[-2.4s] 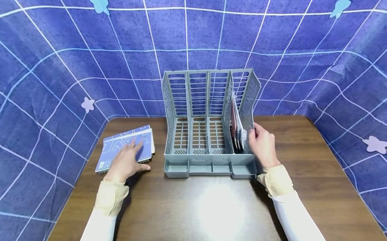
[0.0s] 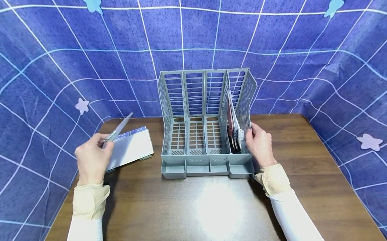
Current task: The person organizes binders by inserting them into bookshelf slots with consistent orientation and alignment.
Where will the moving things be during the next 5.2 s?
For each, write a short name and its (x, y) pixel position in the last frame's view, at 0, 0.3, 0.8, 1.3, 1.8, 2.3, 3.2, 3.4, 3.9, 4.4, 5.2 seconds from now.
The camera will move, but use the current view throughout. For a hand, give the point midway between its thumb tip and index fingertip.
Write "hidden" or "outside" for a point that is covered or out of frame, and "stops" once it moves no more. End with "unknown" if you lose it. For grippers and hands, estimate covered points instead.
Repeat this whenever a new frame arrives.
blue notebook with teal rings: (117, 131) (107, 125) (104, 121) (131, 114) (177, 110) (203, 108) (205, 112) (206, 114) (205, 118) stops
left hand: (104, 139) (89, 135) (79, 136) (106, 136) (155, 126) (186, 123) (200, 124) (200, 125) (200, 127) (199, 129) (201, 124)

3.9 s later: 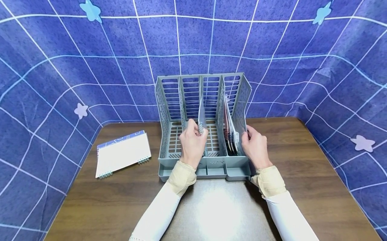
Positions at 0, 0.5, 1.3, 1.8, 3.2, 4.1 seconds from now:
blue and white notebook with bold lettering: (123, 154) (123, 154) (123, 154) (123, 154) (123, 154) (113, 155)
left hand: (196, 130) (195, 131) (197, 126) (171, 113) (143, 153) (138, 158)

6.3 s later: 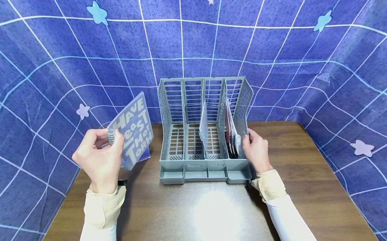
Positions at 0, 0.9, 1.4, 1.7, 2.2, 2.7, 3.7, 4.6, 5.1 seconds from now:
blue and white notebook with bold lettering: hidden (159, 120) (171, 113) (185, 109) (200, 111) (204, 116) (203, 119) (205, 124) (207, 124)

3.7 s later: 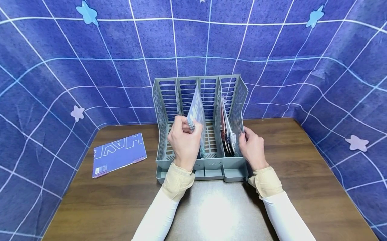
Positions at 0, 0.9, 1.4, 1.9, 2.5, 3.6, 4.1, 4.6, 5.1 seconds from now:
blue and white notebook with bold lettering: (197, 118) (199, 123) (201, 123) (200, 123) (200, 125) (201, 129) stops
left hand: (188, 123) (191, 128) (194, 130) (201, 134) (199, 136) (196, 133) (175, 125) (146, 134) (137, 147)

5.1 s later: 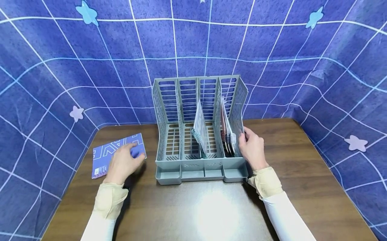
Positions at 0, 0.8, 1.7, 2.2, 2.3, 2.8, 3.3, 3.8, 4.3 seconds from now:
blue notebook with purple rings: (117, 153) (118, 154) (117, 155) (125, 140) (122, 137) (118, 135) (119, 127) (134, 126) (150, 121)
left hand: (137, 147) (134, 159) (131, 158) (116, 148) (112, 146) (97, 141) (92, 142) (103, 141) (113, 144)

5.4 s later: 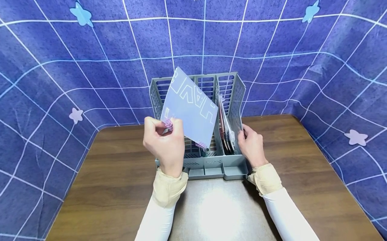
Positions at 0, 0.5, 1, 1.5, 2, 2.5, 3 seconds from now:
blue notebook with purple rings: (189, 110) (196, 115) (199, 119) (201, 125) stops
left hand: (164, 125) (179, 122) (184, 123) (186, 125) (189, 126) (188, 126) (187, 124)

